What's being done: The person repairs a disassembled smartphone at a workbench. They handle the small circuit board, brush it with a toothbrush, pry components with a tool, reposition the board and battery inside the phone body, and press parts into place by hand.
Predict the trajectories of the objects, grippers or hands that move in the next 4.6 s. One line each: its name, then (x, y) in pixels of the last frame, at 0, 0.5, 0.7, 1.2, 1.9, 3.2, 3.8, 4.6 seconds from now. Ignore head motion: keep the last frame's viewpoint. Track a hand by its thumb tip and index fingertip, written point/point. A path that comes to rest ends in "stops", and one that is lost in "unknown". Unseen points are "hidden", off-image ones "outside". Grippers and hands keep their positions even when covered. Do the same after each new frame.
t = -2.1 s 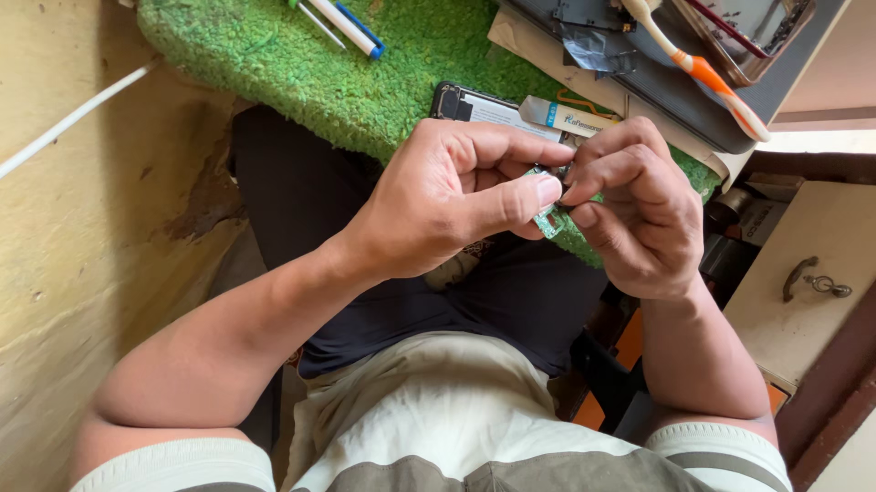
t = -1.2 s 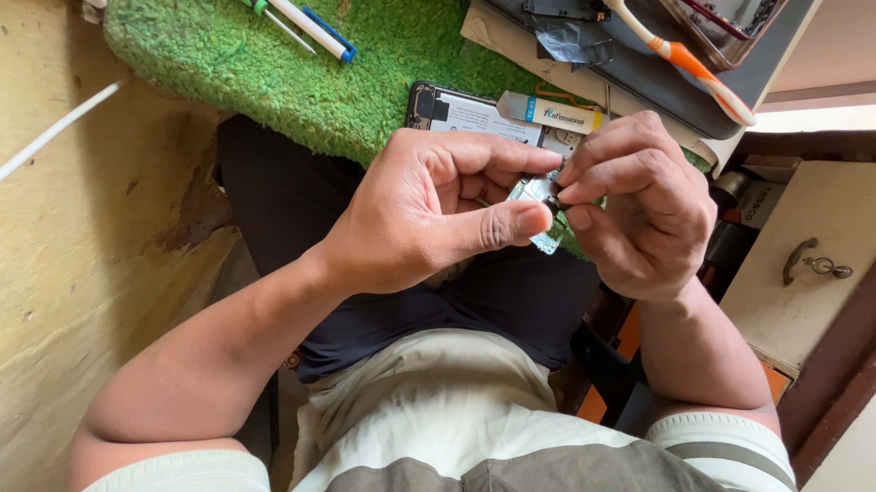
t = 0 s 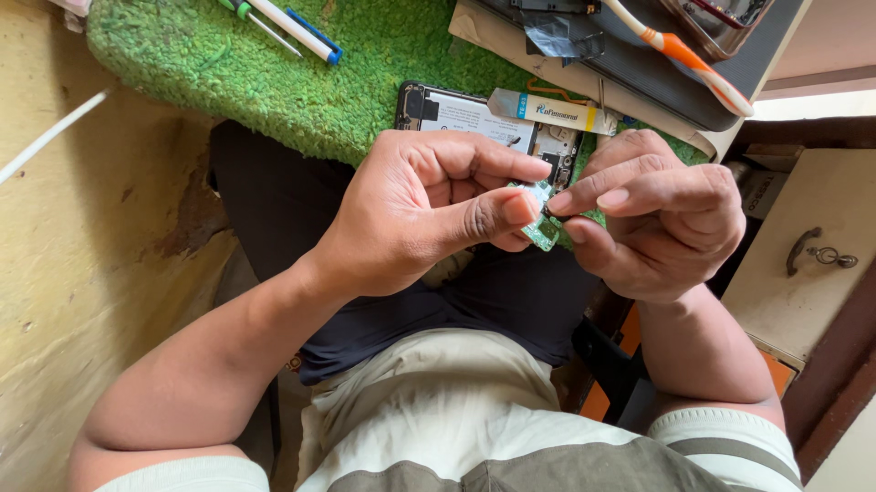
small green circuit board: (539, 215) (538, 215) (539, 215) (540, 217) (547, 218) (533, 160) (470, 105) (503, 167)
left hand: (514, 203)/(540, 174) (513, 205)/(538, 175) (512, 205)/(537, 175) (513, 207)/(537, 176) (525, 220)/(549, 180) (517, 232)/(528, 120) (484, 135)/(476, 42) (490, 185)/(516, 133)
right hand: (569, 220)/(619, 193) (568, 220)/(616, 193) (567, 217)/(617, 191) (563, 220)/(606, 191) (546, 217)/(622, 206) (558, 190)/(696, 198) (523, 153)/(521, 132) (553, 169)/(564, 153)

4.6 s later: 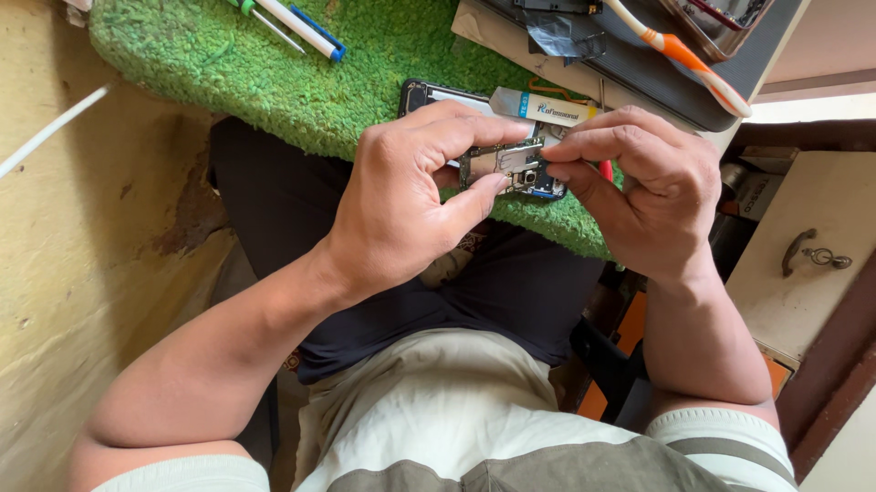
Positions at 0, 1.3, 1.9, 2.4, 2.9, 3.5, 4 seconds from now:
small green circuit board: (504, 165) (501, 186) (513, 183) (517, 194) (523, 189) (544, 202) (549, 220)
left hand: (491, 183)/(517, 132) (517, 191)/(528, 146) (508, 166)/(524, 143) (508, 173)/(511, 159) (508, 181)/(512, 168) (528, 229)/(543, 209) (507, 261)/(538, 226)
right hand: (553, 168)/(564, 152) (535, 182)/(551, 152) (534, 210)/(556, 142) (521, 213)/(542, 147) (522, 211)/(541, 150) (555, 212)/(560, 183) (558, 222)/(563, 199)

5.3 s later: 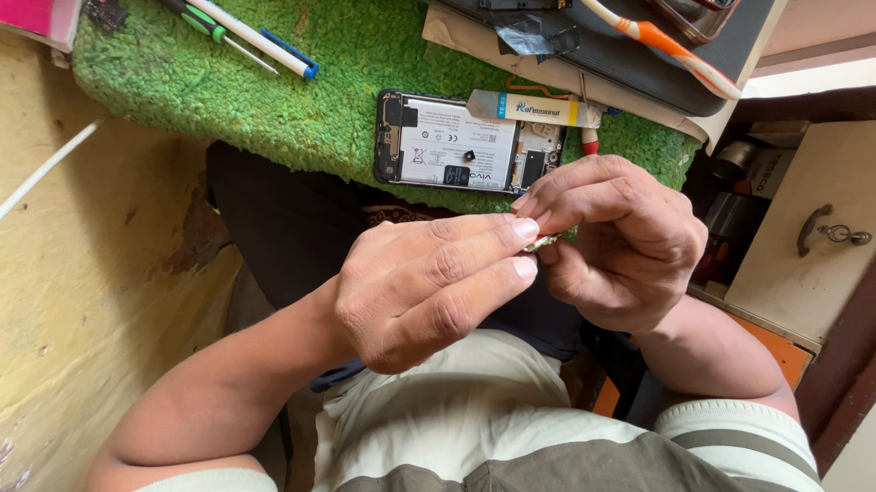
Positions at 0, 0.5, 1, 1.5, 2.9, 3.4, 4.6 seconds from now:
small green circuit board: (539, 242) (538, 242) (518, 216) (510, 220) (480, 176) (460, 156) (468, 153)
orange and white toothbrush: (652, 36) (652, 36) (652, 36) (652, 36) (604, 131) (616, 140) (625, 136)
left hand: (495, 284)/(521, 256) (497, 287)/(527, 260) (511, 217)/(512, 175) (505, 223)/(500, 183) (480, 168)/(482, 129) (471, 151)/(468, 121) (471, 149)/(468, 119)
right hand: (536, 239)/(547, 215) (541, 241)/(548, 217) (552, 202)/(542, 173) (580, 161)/(580, 166) (621, 128)/(619, 106) (634, 127)/(631, 106) (646, 133)/(650, 112)

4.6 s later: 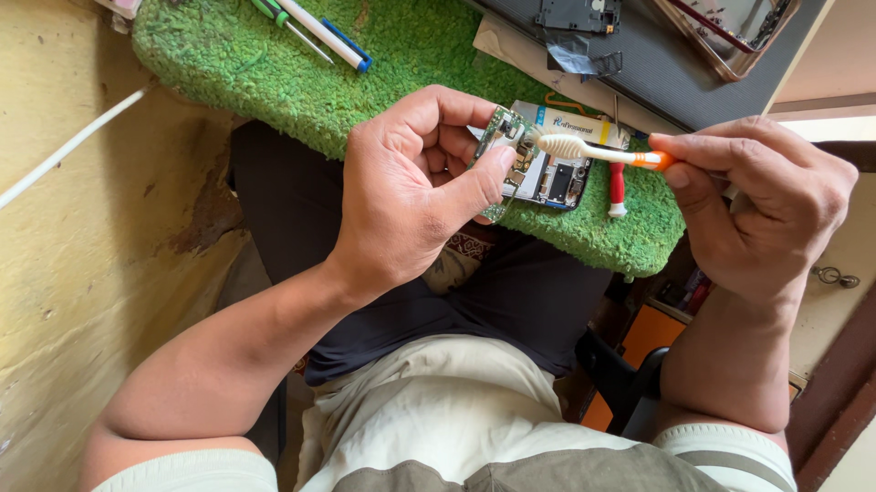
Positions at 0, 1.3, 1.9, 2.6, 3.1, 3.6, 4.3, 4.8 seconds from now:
small green circuit board: (502, 160) (479, 101) (524, 176) (548, 229) (531, 178) (531, 183) (532, 191) (537, 198)
orange and white toothbrush: (653, 160) (597, 110) (586, 101) stops
tiny black camera module: hidden (504, 162) (537, 181) (576, 203) hidden hidden hidden hidden
left hand: (507, 156)/(505, 128) (483, 113)/(466, 89) (510, 180)/(503, 176) (534, 238)/(529, 231) (540, 201)/(531, 153) (535, 201)/(527, 159) (539, 201)/(539, 167) (545, 208)/(545, 174)
right hand: (668, 160)/(674, 140) (625, 127)/(627, 118) (514, 183)/(515, 154) (581, 196)/(596, 186) (572, 191)/(568, 177) (573, 192)/(569, 183) (554, 216)/(569, 196) (566, 209)/(569, 195)

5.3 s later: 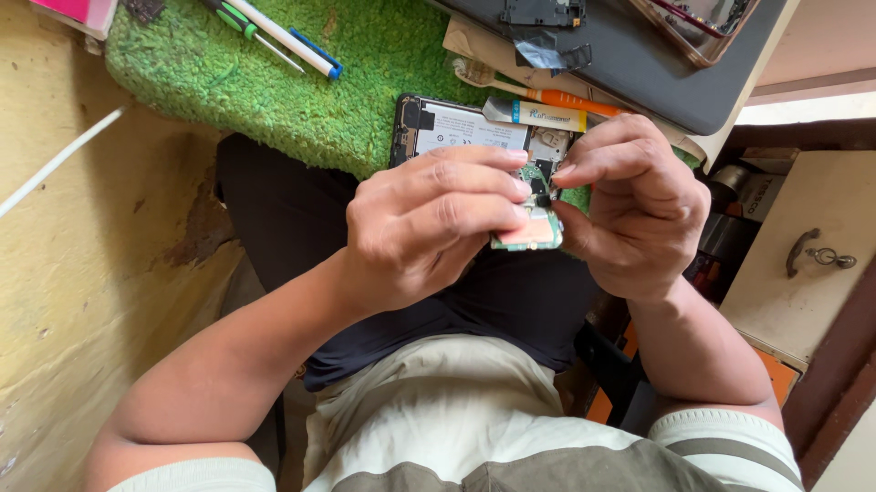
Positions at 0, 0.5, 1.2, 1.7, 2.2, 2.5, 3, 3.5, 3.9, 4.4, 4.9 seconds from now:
small green circuit board: (527, 209) (529, 228) (527, 226) (484, 155) (485, 155) (475, 134) (475, 130) (522, 169) (533, 203) (546, 201) (580, 166)
flat metal pry tool labelled Professional: (539, 113) (539, 113) (539, 113) (539, 113) (535, 114) (533, 104) (531, 92) (536, 97) stops
tiny black camera module: (545, 200) (549, 227) (547, 223) hidden hidden hidden hidden hidden hidden hidden hidden
left hand: (510, 221)/(512, 217) (525, 247)/(514, 253) (535, 250)/(529, 245) (482, 168)/(476, 163) (488, 152)/(482, 142) (482, 141)/(467, 125) (483, 135)/(466, 123) (515, 188)/(512, 160) (524, 213)/(526, 198) (530, 203)/(539, 185) (507, 214)/(525, 154)
right hand: (552, 210)/(573, 179) (570, 209)/(564, 207) (580, 206)/(568, 213) (683, 115)/(691, 109) (542, 145)/(558, 135) (545, 136)/(557, 124) (558, 115)/(571, 116) (569, 217)/(605, 109) (536, 247)/(554, 146) (549, 242)/(577, 149) (585, 212)/(611, 124)

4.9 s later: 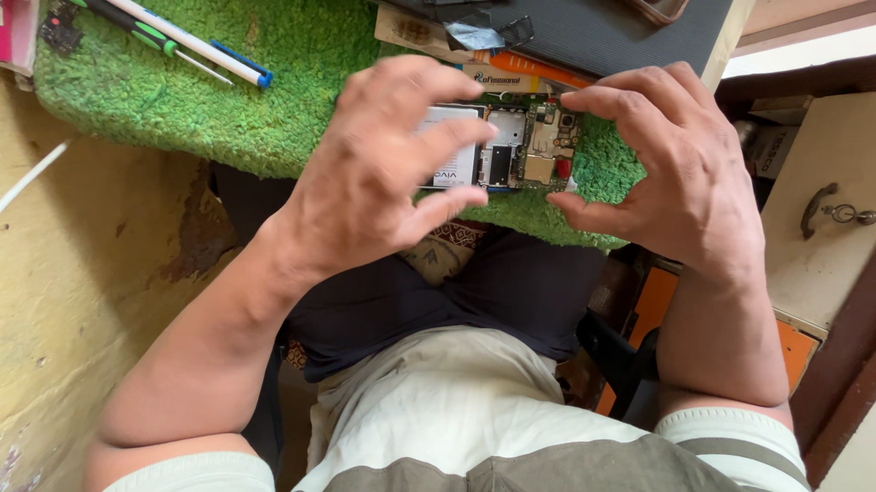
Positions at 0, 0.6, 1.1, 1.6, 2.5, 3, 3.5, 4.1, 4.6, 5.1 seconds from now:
small green circuit board: (549, 145) (513, 150) (516, 151) (506, 151) (506, 150) (510, 148) (512, 147) (514, 143) (509, 144) (506, 146)
left hand: (476, 204)/(484, 141) (440, 208)/(466, 128) (448, 210)/(469, 121) (459, 203)/(473, 113) (464, 200)/(474, 107) (463, 200)/(475, 110) (472, 199)/(472, 108) (486, 198)/(491, 95) (485, 197)/(490, 96) (476, 191)/(483, 103)
right hand: (562, 193)/(574, 97) (526, 203)/(531, 106) (528, 201)/(533, 106) (520, 207)/(525, 109) (517, 202)/(521, 110) (517, 202)/(523, 108) (519, 200)/(526, 105) (518, 195)/(530, 102) (515, 196)/(525, 102) (508, 199)/(517, 105)

